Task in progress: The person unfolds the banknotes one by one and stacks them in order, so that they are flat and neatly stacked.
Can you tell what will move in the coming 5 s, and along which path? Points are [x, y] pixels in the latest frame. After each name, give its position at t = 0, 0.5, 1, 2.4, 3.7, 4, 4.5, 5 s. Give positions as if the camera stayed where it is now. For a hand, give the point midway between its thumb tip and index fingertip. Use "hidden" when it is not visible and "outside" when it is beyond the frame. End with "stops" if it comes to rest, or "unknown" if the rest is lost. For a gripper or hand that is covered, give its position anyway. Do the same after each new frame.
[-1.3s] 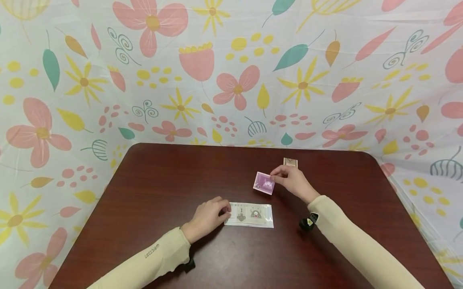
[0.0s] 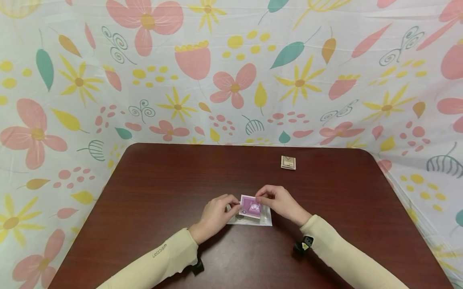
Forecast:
left hand: [248, 207] [248, 206] [248, 207] [242, 204] [235, 207] [235, 211] stops
right hand: [264, 200] [264, 199] [264, 198] [262, 196] [269, 203] [268, 208] stops

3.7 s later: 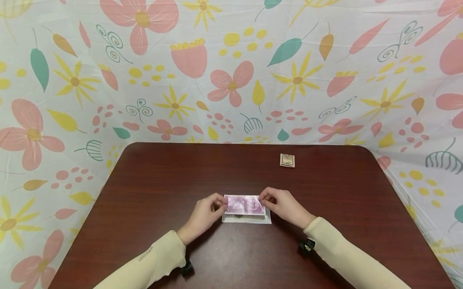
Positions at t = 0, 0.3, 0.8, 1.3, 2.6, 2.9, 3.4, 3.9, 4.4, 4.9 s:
beige and brown banknote: [287, 160] [287, 160] [287, 160] [287, 160] [287, 161] [287, 161] [288, 161] [287, 165] [284, 172] [279, 184]
right hand: [268, 201] [267, 206] [267, 207] [266, 208] [298, 159] [298, 159] [301, 160] [303, 164] [299, 170] [292, 178]

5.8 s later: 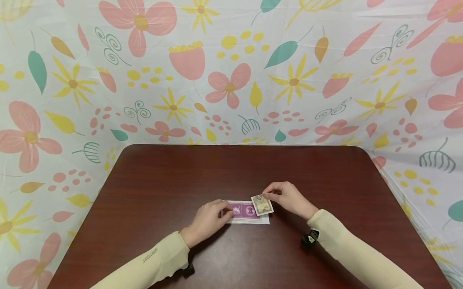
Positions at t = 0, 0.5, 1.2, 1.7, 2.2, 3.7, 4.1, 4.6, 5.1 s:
beige and brown banknote: [262, 205] [253, 209] [247, 202] [243, 198] [242, 197] [242, 197] [242, 196] [244, 197] [245, 198]
left hand: [241, 212] [248, 206] [245, 204] [241, 201] [241, 200] [244, 205] [245, 204] [246, 205] [246, 201]
right hand: [271, 196] [260, 199] [257, 194] [258, 195] [258, 194] [256, 191] [256, 191] [258, 194] [262, 195]

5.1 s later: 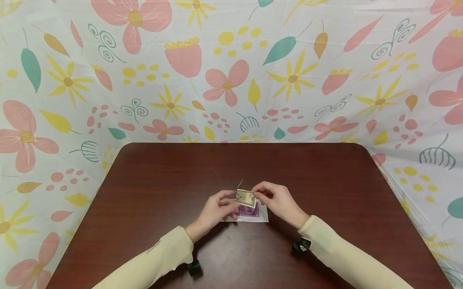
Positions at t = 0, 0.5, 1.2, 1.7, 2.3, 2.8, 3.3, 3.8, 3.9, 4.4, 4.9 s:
beige and brown banknote: [244, 197] [242, 195] [244, 200] [244, 200] [249, 219] [252, 218] [248, 202] [245, 190] [244, 190] [240, 199] [241, 204]
left hand: [245, 199] [238, 192] [234, 199] [234, 200] [244, 204] [246, 203] [248, 210] [239, 202] [237, 199] [231, 198] [232, 202]
right hand: [261, 193] [265, 195] [267, 195] [267, 194] [256, 199] [255, 198] [261, 184] [269, 181] [269, 184] [264, 197] [263, 207]

